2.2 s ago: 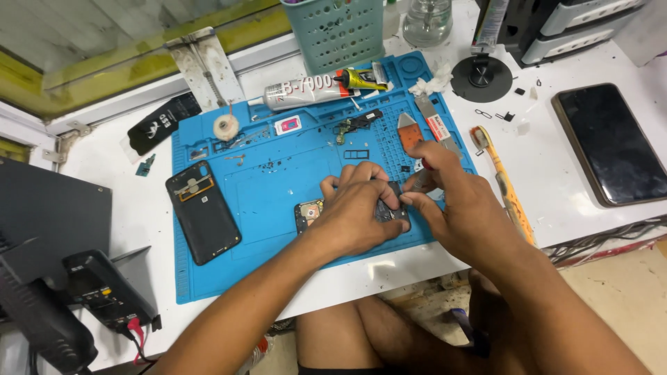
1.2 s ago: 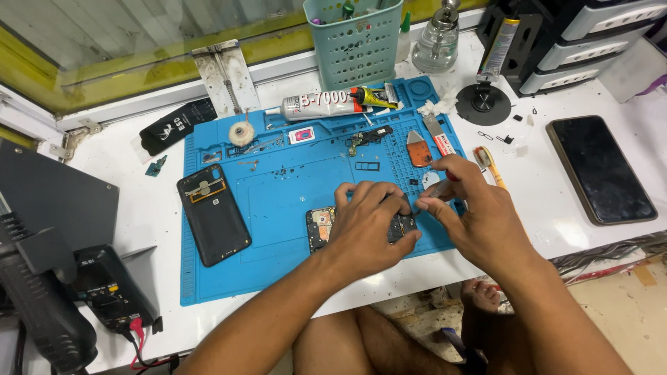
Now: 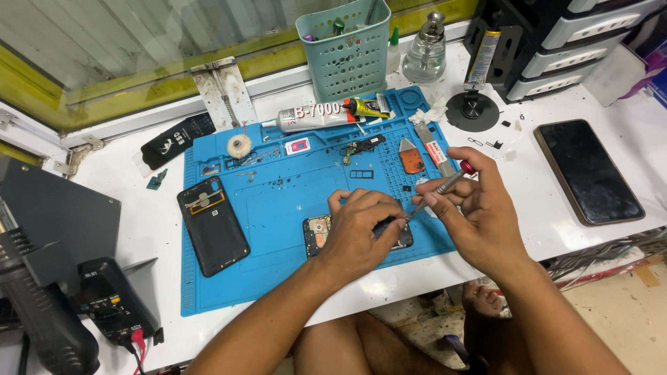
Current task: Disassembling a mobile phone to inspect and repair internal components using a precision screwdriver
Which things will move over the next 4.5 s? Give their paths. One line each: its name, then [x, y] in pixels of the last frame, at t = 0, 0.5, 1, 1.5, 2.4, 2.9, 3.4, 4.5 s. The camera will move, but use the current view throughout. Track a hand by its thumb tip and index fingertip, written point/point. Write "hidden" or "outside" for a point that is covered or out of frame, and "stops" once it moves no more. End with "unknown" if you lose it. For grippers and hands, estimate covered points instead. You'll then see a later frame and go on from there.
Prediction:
silver precision screwdriver with red cap: [440, 191] [450, 185] [456, 182] [457, 182] [457, 182] [461, 183] [454, 183] [434, 185]
left hand: [402, 220]/[407, 220] [397, 210]/[390, 220] [397, 206]/[402, 208] [397, 206]/[401, 206] [397, 208]/[394, 209] [400, 211]/[399, 212] [400, 212]/[399, 210] [372, 202]/[388, 187]
right hand: [429, 199]/[446, 155] [438, 191]/[466, 149] [443, 188]/[476, 152] [443, 188]/[476, 151] [444, 188]/[476, 151] [445, 190]/[475, 151] [442, 190]/[471, 151] [426, 190]/[447, 155]

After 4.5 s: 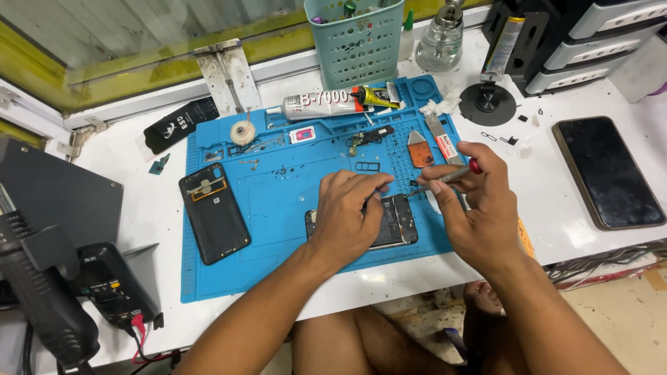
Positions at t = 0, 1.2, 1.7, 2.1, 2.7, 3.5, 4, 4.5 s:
silver precision screwdriver with red cap: [443, 180] [422, 173] [426, 160] [424, 166] [431, 163] [426, 171] [433, 172] [435, 174]
left hand: [377, 196]/[394, 180] [385, 209]/[393, 174] [386, 210]/[394, 175] [383, 206]/[395, 177] [385, 207]/[396, 177] [390, 209]/[395, 178] [397, 204]/[396, 194] [397, 200]/[393, 198]
right hand: [434, 186]/[459, 150] [418, 177]/[430, 139] [417, 171]/[420, 124] [418, 176]/[416, 133] [416, 167]/[428, 130] [419, 181]/[429, 138] [420, 180]/[449, 133] [417, 183]/[449, 137]

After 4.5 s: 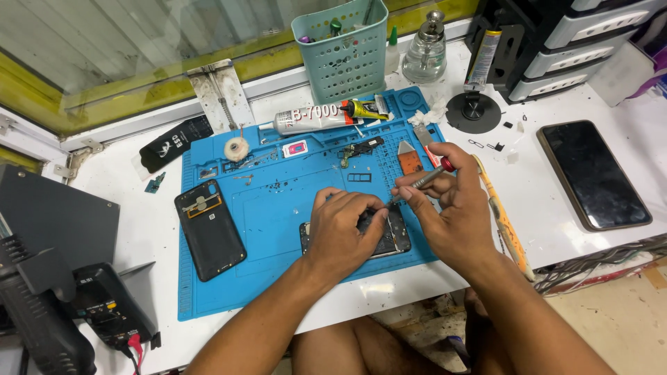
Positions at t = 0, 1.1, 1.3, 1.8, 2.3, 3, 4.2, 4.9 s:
silver precision screwdriver with red cap: [421, 183] [428, 181] [428, 181] [429, 181] [430, 181] [424, 192] [410, 191] [417, 191]
left hand: [387, 210]/[383, 208] [375, 207]/[380, 207] [375, 206]/[380, 204] [377, 207]/[381, 208] [377, 210]/[381, 207] [371, 205]/[380, 193] [373, 208]/[380, 193] [368, 205]/[377, 190]
right hand: [405, 193]/[432, 147] [414, 187]/[450, 143] [414, 186]/[450, 144] [415, 187]/[452, 144] [417, 186]/[453, 141] [410, 201]/[429, 160] [402, 204]/[401, 167] [405, 204]/[411, 164]

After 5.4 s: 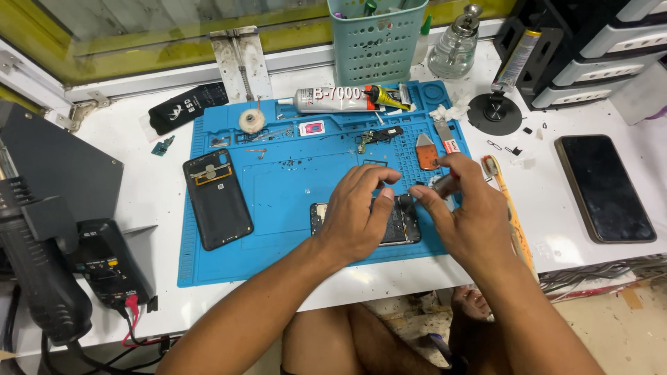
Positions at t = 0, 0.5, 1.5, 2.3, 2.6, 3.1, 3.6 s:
silver precision screwdriver with red cap: [437, 186] [435, 185] [429, 187] [427, 191] [429, 187] [424, 194] [431, 189]
left hand: [388, 187]/[399, 177] [391, 191]/[402, 179] [397, 199]/[407, 184] [399, 205]/[408, 182] [402, 207]/[410, 187] [404, 205]/[411, 187] [399, 199]/[414, 191]
right hand: [420, 190]/[442, 161] [415, 194]/[436, 158] [423, 203]/[429, 157] [416, 204]/[431, 156] [413, 202]/[435, 157] [405, 207]/[424, 159] [424, 202]/[433, 159]

